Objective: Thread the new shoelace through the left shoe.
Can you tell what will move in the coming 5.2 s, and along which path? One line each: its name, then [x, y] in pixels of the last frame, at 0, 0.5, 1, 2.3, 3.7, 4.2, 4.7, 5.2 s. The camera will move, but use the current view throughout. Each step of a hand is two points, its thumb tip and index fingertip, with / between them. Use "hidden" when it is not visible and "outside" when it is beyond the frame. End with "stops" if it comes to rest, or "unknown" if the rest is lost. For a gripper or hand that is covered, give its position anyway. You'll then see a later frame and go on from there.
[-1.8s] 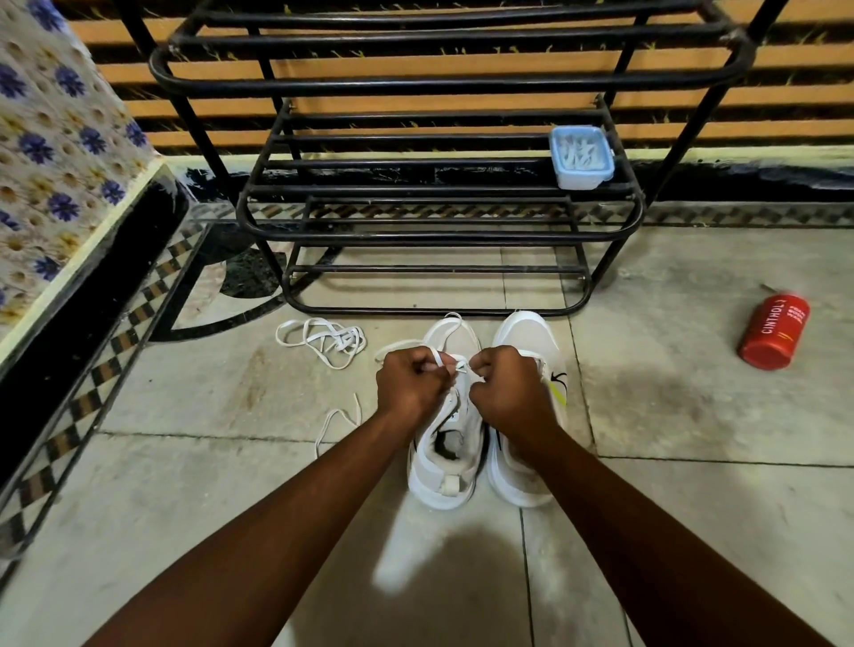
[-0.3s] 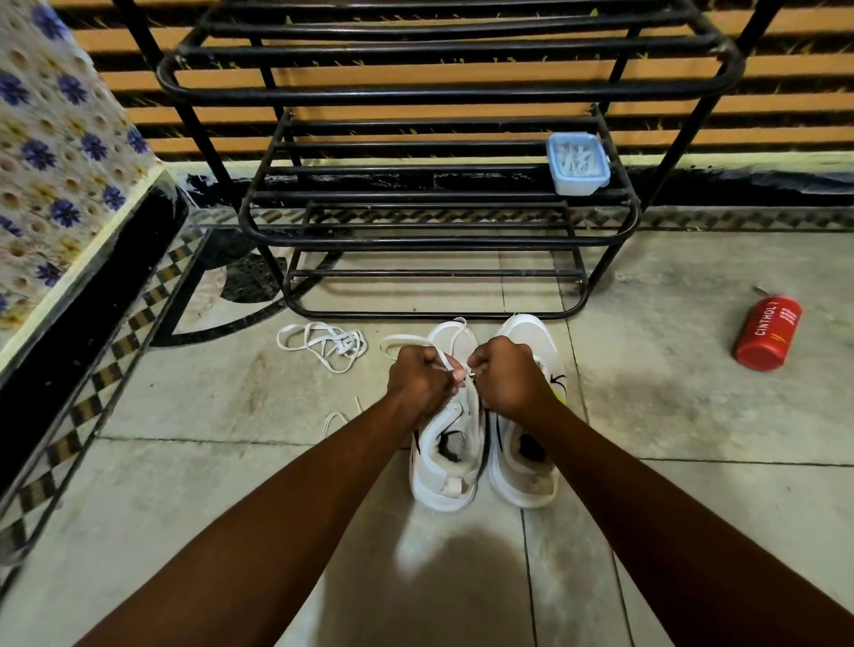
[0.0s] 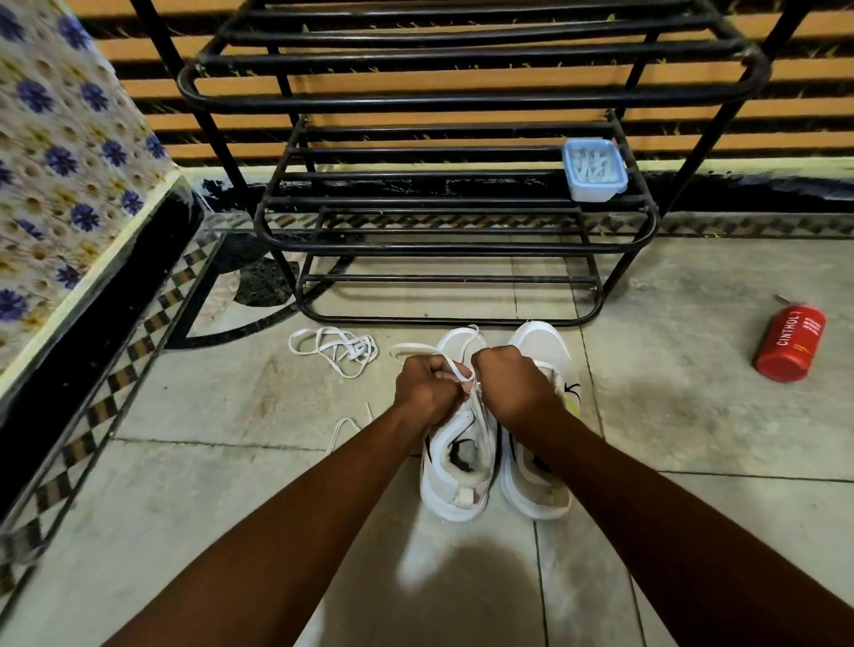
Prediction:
white flat shoelace: [446, 360] [493, 354] [470, 372] [472, 376] [509, 309] [509, 341] [503, 338] [468, 352]
left hand: [466, 393]/[469, 381] [463, 397]/[466, 379] [460, 402]/[463, 377] [465, 393]/[462, 373] [477, 305]/[487, 309] [466, 305]/[471, 305] [462, 407]/[471, 379] [455, 406]/[447, 394]
right hand: [490, 371]/[483, 370] [535, 330]/[527, 324] [507, 376]/[502, 377] [511, 379]/[500, 373] [584, 338]/[585, 351] [611, 386]/[619, 400] [533, 338]/[534, 347] [497, 367]/[488, 364]

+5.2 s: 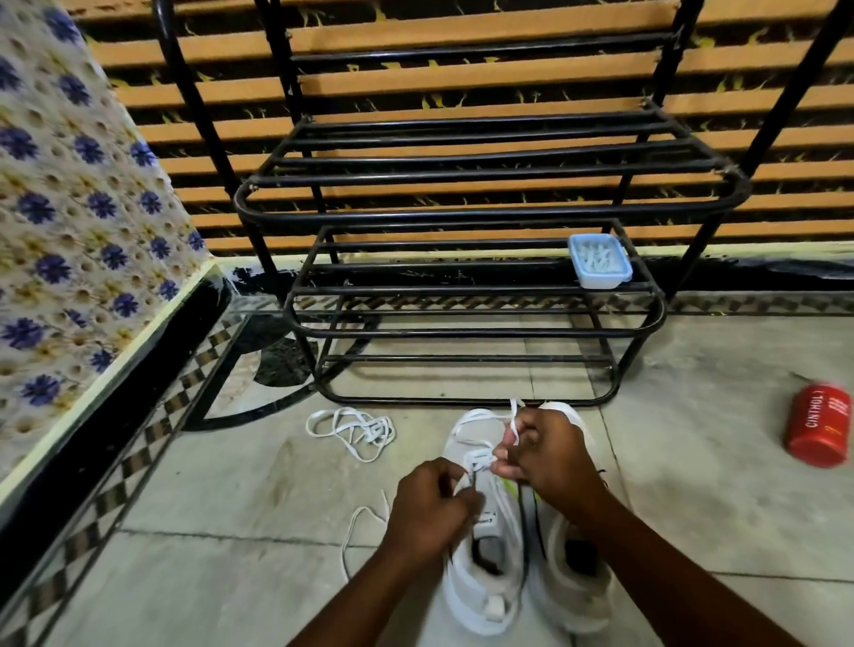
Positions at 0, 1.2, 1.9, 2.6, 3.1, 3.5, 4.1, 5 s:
white flat shoelace: [488, 436] [465, 435] [468, 437] [467, 436] [464, 443] [463, 451] [478, 464] [452, 470]
left hand: [478, 496]/[469, 482] [460, 500]/[467, 488] [456, 502]/[465, 484] [459, 504]/[467, 484] [458, 507]/[467, 488] [460, 503]/[468, 479] [466, 472]/[466, 484] [443, 469]/[435, 467]
right hand: [518, 453]/[510, 450] [485, 460]/[484, 453] [468, 463]/[484, 456] [477, 470]/[492, 458] [478, 475]/[483, 460] [478, 468]/[475, 454] [489, 496]/[493, 501] [494, 547]/[499, 525]

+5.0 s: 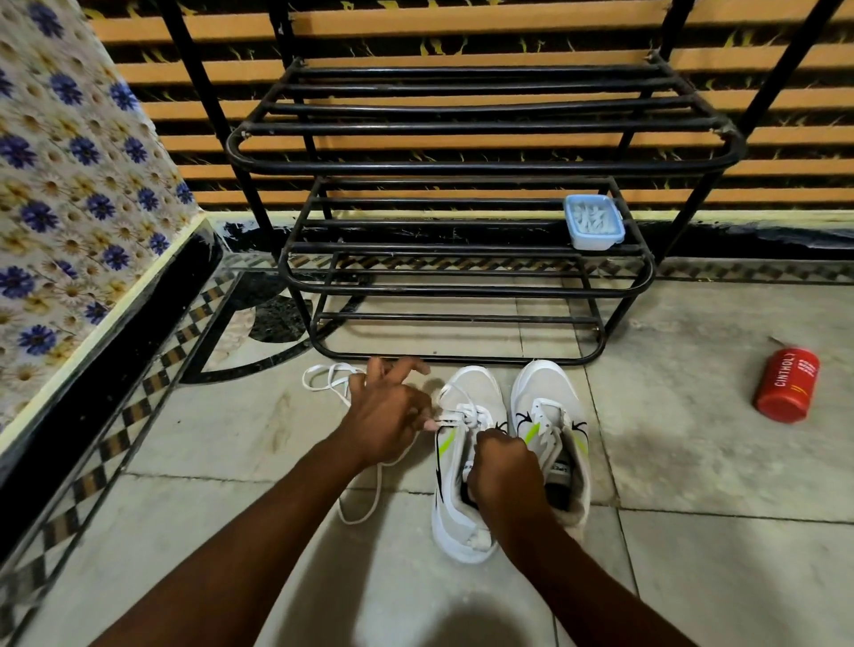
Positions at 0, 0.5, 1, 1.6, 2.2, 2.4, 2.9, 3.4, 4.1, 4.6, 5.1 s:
white sneaker with neon green stripes: [462, 464] [462, 464] [462, 464] [464, 465] [471, 468] [471, 468] [471, 468] [471, 468] [473, 466] [478, 466] [480, 466]
white flat shoelace: [443, 420] [445, 418] [436, 424] [450, 424] [443, 398] [447, 380] [435, 367] [434, 379] [462, 408] [473, 412] [476, 413]
left hand: [435, 419]/[427, 417] [449, 411]/[436, 404] [432, 363]/[424, 387] [427, 437]/[438, 433] [447, 355]/[443, 358] [436, 325]/[432, 328] [351, 406]/[359, 407] [389, 411]/[386, 417] [473, 426]/[463, 427] [477, 427]/[477, 433] [468, 430]/[481, 435]
right hand: [480, 488]/[485, 469] [484, 506]/[484, 485] [489, 459]/[484, 452] [489, 456]/[481, 451] [471, 410]/[460, 365] [451, 370]/[445, 352] [485, 342]/[488, 343] [482, 373]/[487, 383] [483, 441]/[489, 424] [507, 445]/[502, 422] [514, 445]/[503, 425]

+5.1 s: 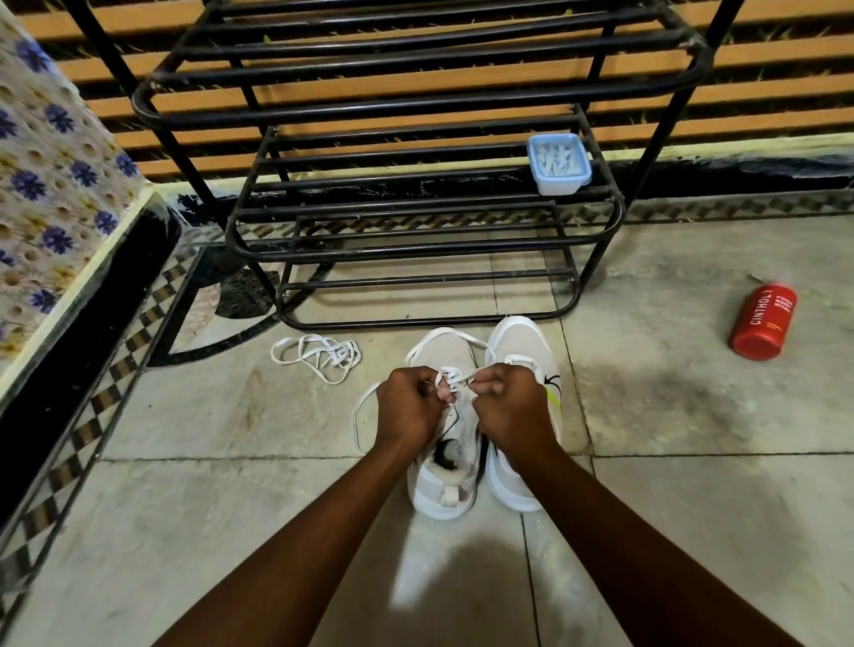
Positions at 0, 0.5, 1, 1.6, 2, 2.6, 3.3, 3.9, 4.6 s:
white flat shoelace: [446, 375] [446, 374] [454, 371] [449, 372] [442, 375] [446, 369] [444, 374] [462, 387] [479, 388]
left hand: [439, 392]/[451, 396] [435, 393]/[450, 393] [439, 391]/[453, 397] [438, 400]/[452, 401] [450, 401]/[448, 402] [445, 400]/[439, 387] [475, 432]/[439, 384] [471, 437]/[435, 364] [470, 439]/[435, 371]
right hand: [484, 403]/[474, 384] [483, 402]/[474, 384] [474, 401]/[472, 379] [477, 392]/[465, 382] [462, 385]/[463, 382] [475, 376]/[471, 367] [489, 385]/[489, 387] [506, 358]/[501, 352] [531, 345]/[529, 353]

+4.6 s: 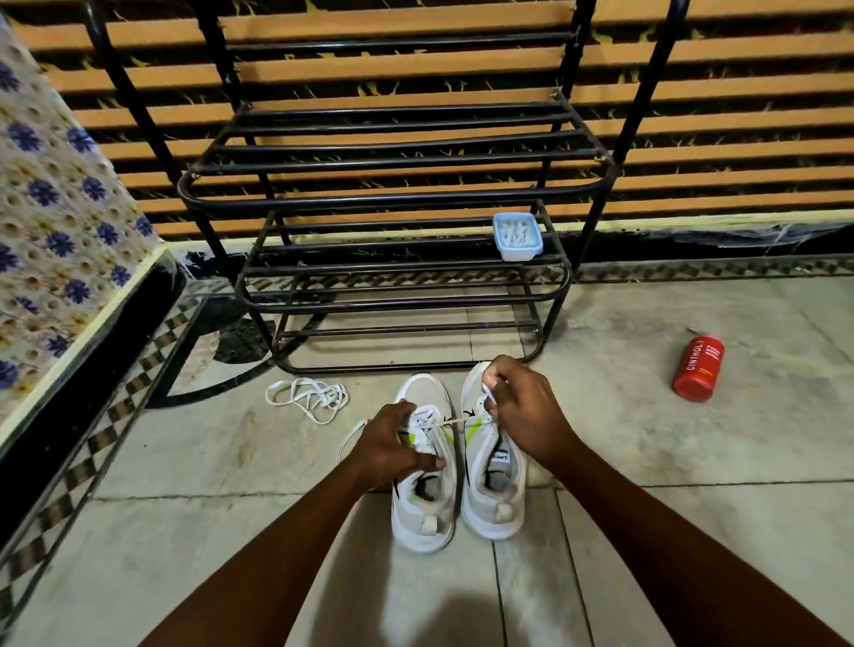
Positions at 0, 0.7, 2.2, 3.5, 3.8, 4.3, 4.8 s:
white flat shoelace: [451, 422] [447, 415] [447, 382] [406, 424] [407, 425] [416, 421] [397, 418]
left hand: [445, 471]/[415, 411] [440, 464]/[416, 408] [428, 450]/[424, 420] [398, 444]/[404, 441] [401, 441]/[406, 438] [399, 437]/[405, 440] [367, 420]/[371, 408]
right hand: [495, 385]/[492, 391] [474, 394]/[474, 401] [486, 393]/[484, 402] [414, 439]/[412, 430] [409, 432]/[408, 419] [419, 437]/[419, 418] [437, 506]/[436, 479]

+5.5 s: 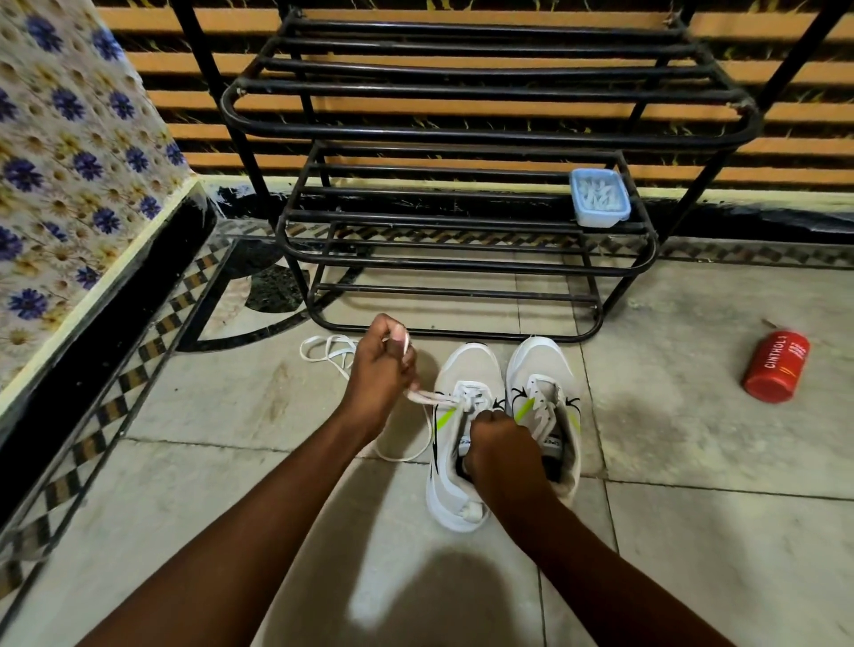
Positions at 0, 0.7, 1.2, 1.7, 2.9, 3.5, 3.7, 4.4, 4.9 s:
white sneaker with neon green stripes: [460, 439] [462, 438] [460, 437] [467, 442] [467, 442] [480, 440] stops
white flat shoelace: [430, 398] [439, 397] [442, 402] [449, 365] [449, 379] [471, 384] stops
left hand: [405, 328]/[408, 348] [420, 389]/[402, 395] [440, 409]/[443, 396] [450, 334]/[444, 345] [424, 406]/[421, 401] [474, 417]/[473, 412] [480, 409]/[474, 408] [473, 418]/[478, 412] [472, 415]/[475, 417]
right hand: [478, 499]/[484, 464] [478, 437]/[479, 431] [477, 429]/[473, 430] [467, 385]/[465, 343] [492, 375]/[510, 340] [501, 419]/[491, 402] [508, 425]/[497, 401] [499, 423]/[491, 406] [500, 420]/[489, 418]

